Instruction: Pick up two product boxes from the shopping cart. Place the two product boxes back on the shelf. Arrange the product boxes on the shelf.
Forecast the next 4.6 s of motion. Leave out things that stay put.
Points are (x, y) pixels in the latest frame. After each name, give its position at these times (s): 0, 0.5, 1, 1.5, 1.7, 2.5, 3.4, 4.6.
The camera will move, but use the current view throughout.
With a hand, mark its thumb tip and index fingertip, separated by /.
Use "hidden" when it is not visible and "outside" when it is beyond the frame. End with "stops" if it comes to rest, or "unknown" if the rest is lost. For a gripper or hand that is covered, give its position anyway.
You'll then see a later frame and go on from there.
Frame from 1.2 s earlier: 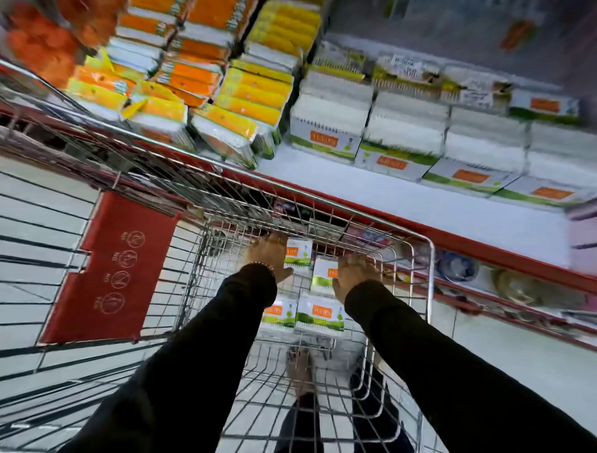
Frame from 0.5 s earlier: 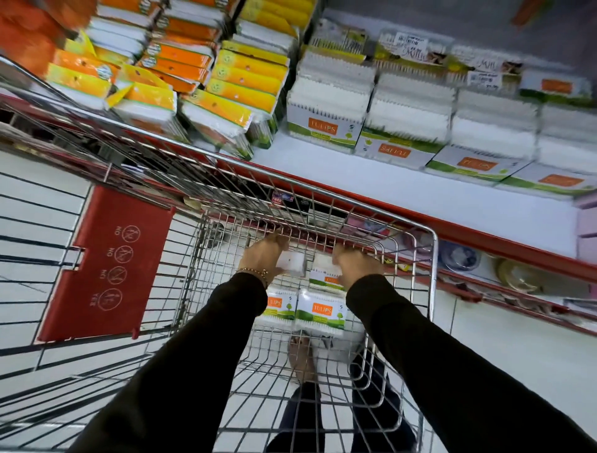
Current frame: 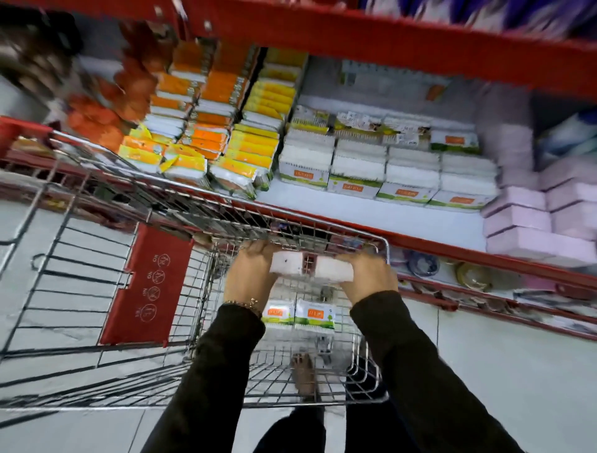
white Tulips cotton swab box: (286, 263) (309, 192) (301, 194) stops
white Tulips cotton swab box: (333, 269) (353, 202) stops
white Tulips cotton swab box: (277, 313) (277, 313) (277, 313) (283, 312) (281, 324) (354, 258) (444, 212) (431, 195)
white Tulips cotton swab box: (315, 316) (315, 316) (315, 316) (310, 314) (309, 324) (426, 262) (479, 220) (477, 204)
left hand: (272, 282)/(273, 257) (285, 190)/(300, 170) (314, 228)/(313, 208) (278, 324)/(279, 293) (275, 327)/(275, 304) (333, 268)/(349, 237) (423, 221)/(436, 191) (400, 193)/(388, 208)
right hand: (347, 275)/(336, 262) (378, 208)/(361, 185) (342, 235)/(341, 218) (325, 322)/(321, 296) (322, 320)/(319, 304) (450, 281)/(437, 250) (493, 230)/(485, 203) (490, 203)/(456, 222)

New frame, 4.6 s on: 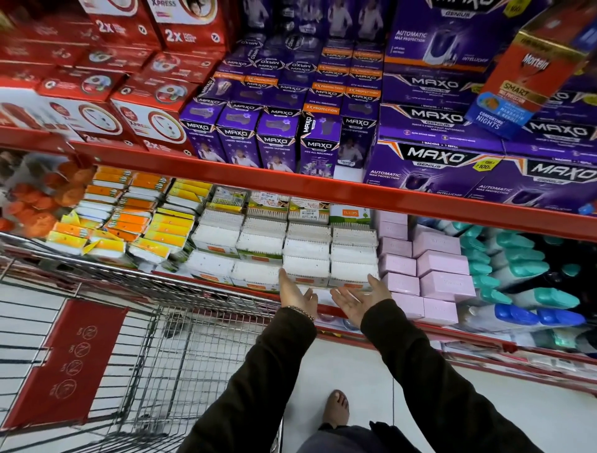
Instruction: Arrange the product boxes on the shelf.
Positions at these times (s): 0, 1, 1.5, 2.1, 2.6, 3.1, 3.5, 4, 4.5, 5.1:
white Tulips cotton swab box: (209, 266) (209, 266) (209, 266) (204, 266) (201, 254) (197, 251) stops
white Tulips cotton swab box: (256, 276) (261, 264) (258, 264) (255, 264) stops
left hand: (283, 269)/(285, 278) (237, 252)/(249, 252) (238, 249)/(240, 256) (179, 257)/(201, 264) (183, 235)/(202, 242) (229, 238)/(205, 219) (262, 248)/(260, 222) (268, 250)/(265, 222) (313, 260)/(308, 232) (247, 246)/(238, 223)
right hand: (362, 273)/(345, 288) (331, 264)/(311, 281) (321, 271)/(317, 283) (285, 259)/(266, 279) (272, 250)/(254, 276) (263, 263)/(272, 255) (292, 253)/(307, 227) (295, 251)/(309, 226) (333, 258)/(348, 236) (287, 254)/(302, 231)

